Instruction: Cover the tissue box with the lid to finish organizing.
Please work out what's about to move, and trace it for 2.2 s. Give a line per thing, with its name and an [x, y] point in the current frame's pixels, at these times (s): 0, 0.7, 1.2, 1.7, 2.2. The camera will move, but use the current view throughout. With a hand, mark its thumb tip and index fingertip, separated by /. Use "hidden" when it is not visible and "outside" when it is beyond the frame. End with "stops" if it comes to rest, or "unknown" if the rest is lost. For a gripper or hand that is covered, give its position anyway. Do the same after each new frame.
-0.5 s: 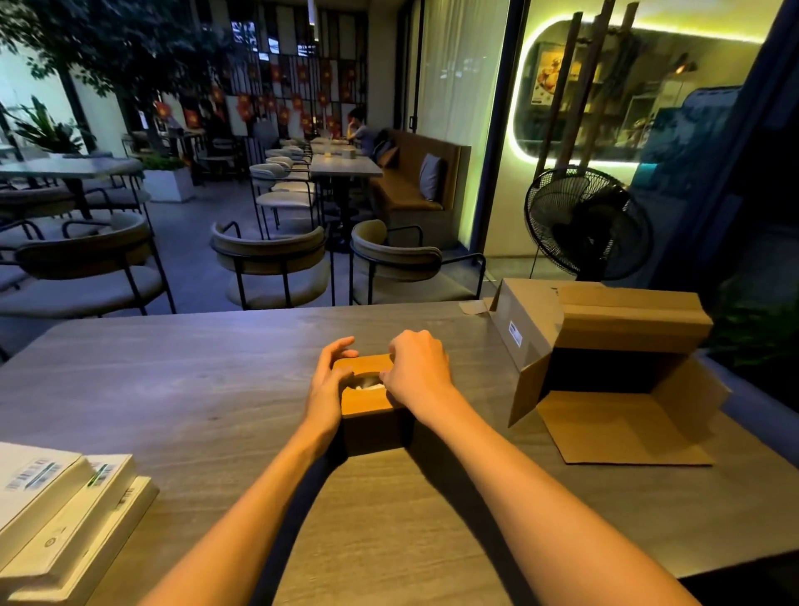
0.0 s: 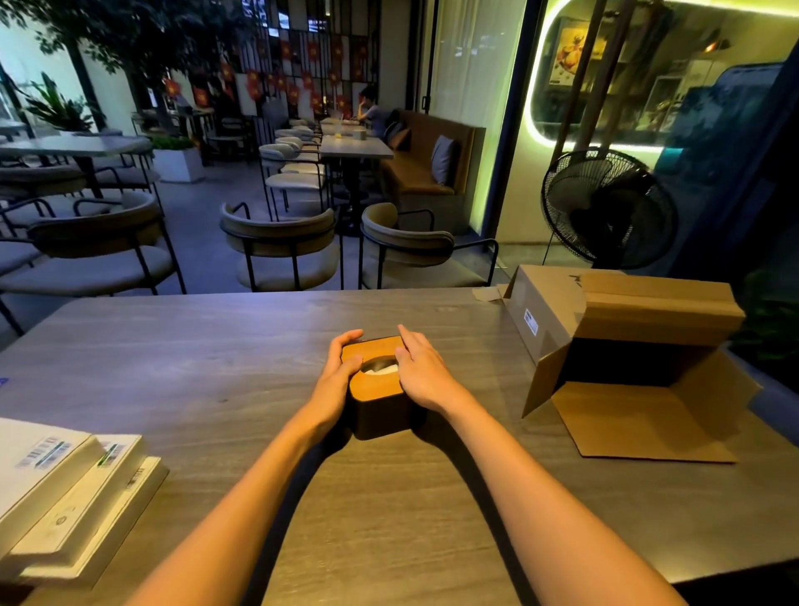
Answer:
dark tissue box with wooden lid: [378, 389] [377, 393] [381, 394] [384, 394] [353, 368]
white tissue: [385, 370] [378, 371] [374, 371] [381, 362] [352, 337]
left hand: [363, 351]/[363, 333] [360, 358]/[361, 351] [363, 357]/[361, 351] [364, 356]/[363, 351] [308, 339]/[312, 337]
right hand: [399, 343]/[401, 324] [399, 348]/[399, 337] [389, 353]/[388, 346] [379, 332]/[390, 327] [394, 359]/[388, 351]

